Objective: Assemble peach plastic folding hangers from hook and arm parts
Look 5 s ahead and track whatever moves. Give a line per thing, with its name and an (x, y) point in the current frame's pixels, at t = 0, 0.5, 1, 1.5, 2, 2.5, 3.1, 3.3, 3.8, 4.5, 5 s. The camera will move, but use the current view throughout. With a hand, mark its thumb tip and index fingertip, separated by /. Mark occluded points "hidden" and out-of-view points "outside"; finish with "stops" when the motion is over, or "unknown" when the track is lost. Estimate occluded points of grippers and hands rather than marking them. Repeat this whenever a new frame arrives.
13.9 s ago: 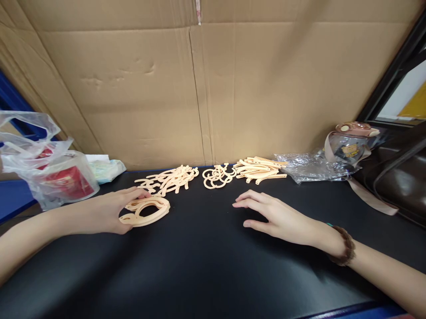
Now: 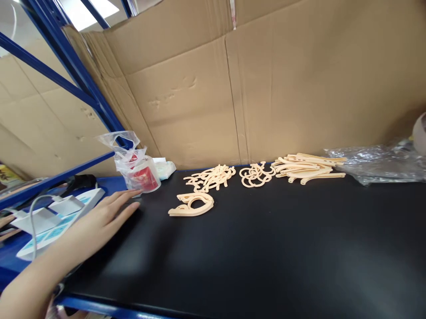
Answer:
peach plastic hanger hook: hidden hidden hidden (263, 177) (261, 183) (261, 207) stops
short curved peach hanger piece: hidden hidden hidden hidden hidden (224, 175) (310, 224) (288, 214) (277, 222) stops
short curved peach hanger piece: hidden hidden hidden hidden hidden hidden hidden hidden hidden (200, 174) (256, 198)
left hand: (133, 206)/(138, 194) (243, 194)/(250, 187) (237, 182)/(239, 178) (222, 179)/(221, 181) (221, 180)/(220, 182) (225, 171)/(224, 175) (290, 229)/(289, 225) (280, 221)/(274, 218) (211, 176)/(206, 173) (201, 168)/(201, 172) (250, 194)/(254, 200)

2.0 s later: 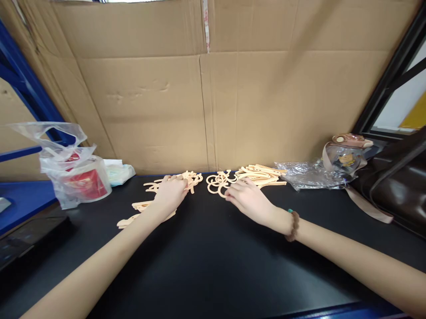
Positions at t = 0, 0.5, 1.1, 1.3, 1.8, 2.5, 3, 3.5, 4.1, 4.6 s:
peach plastic hanger hook: (223, 191) (221, 213) stops
short curved peach hanger piece: hidden (187, 182) (250, 222) (237, 216) (226, 227) stops
short curved peach hanger piece: hidden hidden hidden hidden hidden (163, 181) (217, 205) hidden hidden hidden
long peach hanger arm: hidden hidden hidden hidden hidden hidden hidden (262, 183) (264, 213) (250, 222)
long peach hanger arm: hidden hidden hidden hidden hidden hidden hidden (264, 181) (262, 205) (252, 206)
left hand: (185, 188)/(185, 190) (190, 179)/(189, 183) (242, 231)/(242, 228) (235, 225)/(231, 223) (175, 184)/(170, 180) (164, 175)/(165, 180) (212, 201)/(215, 207) (238, 231)/(239, 206) (236, 227)/(240, 209) (237, 226)/(236, 203)
right hand: (226, 196)/(230, 200) (226, 223)/(227, 223) (241, 187)/(238, 195) (242, 185)/(240, 193) (237, 196)/(238, 203) (236, 197)/(237, 204) (259, 176)/(259, 176) (268, 184)/(263, 186) (249, 206)/(253, 207) (240, 204)/(247, 208)

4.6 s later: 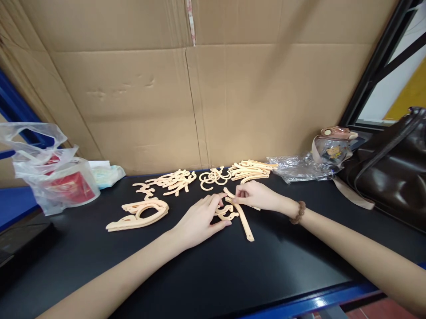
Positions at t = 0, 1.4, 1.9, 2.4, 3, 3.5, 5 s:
peach plastic hanger hook: (224, 210) (221, 198) (224, 188) (235, 186) (236, 185) (239, 179) (234, 177)
short curved peach hanger piece: hidden (212, 209) (211, 206) (215, 200) hidden hidden hidden
long peach hanger arm: (242, 217) (239, 224) (239, 224) (239, 224) (239, 224) (242, 211) (196, 226)
long peach hanger arm: (243, 201) (238, 215) stops
left hand: (229, 222)/(229, 199) (223, 195)/(220, 205) (214, 185)/(220, 200) (211, 199)/(212, 209) (217, 204)/(222, 200) (218, 198)/(221, 201) (223, 192)/(216, 202)
right hand: (232, 200)/(239, 203) (226, 201)/(223, 197) (232, 189)/(229, 193) (235, 182)/(237, 191) (235, 182)/(231, 187) (237, 177)/(237, 184) (236, 178)/(234, 182)

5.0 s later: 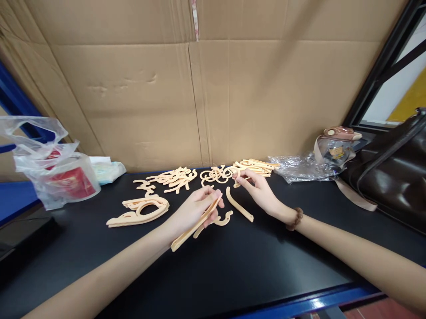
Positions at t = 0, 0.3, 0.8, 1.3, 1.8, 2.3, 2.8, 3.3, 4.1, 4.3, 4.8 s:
peach plastic hanger hook: (235, 175) (234, 177) (231, 186) (231, 185) (227, 189) (227, 188) (228, 186) (237, 174) (228, 187) stops
long peach hanger arm: (196, 223) (207, 218) (196, 209) (196, 209) (193, 214) (193, 214) (191, 208) (193, 201) (192, 206) stops
left hand: (224, 190)/(217, 200) (222, 192)/(222, 207) (227, 202)/(218, 212) (228, 200)/(217, 210) (221, 206)/(218, 213) (221, 206)/(216, 210) (223, 206)/(215, 210) (219, 196)/(218, 197) (220, 212)/(212, 216) (220, 215)/(209, 218) (230, 217)/(210, 221)
right hand: (237, 177)/(235, 180) (235, 180)/(235, 181) (226, 193)/(229, 192) (228, 190)/(232, 193) (224, 200)/(228, 202) (222, 199)/(227, 201) (225, 192)/(227, 195) (235, 180)/(238, 183) (225, 197)/(228, 195) stops

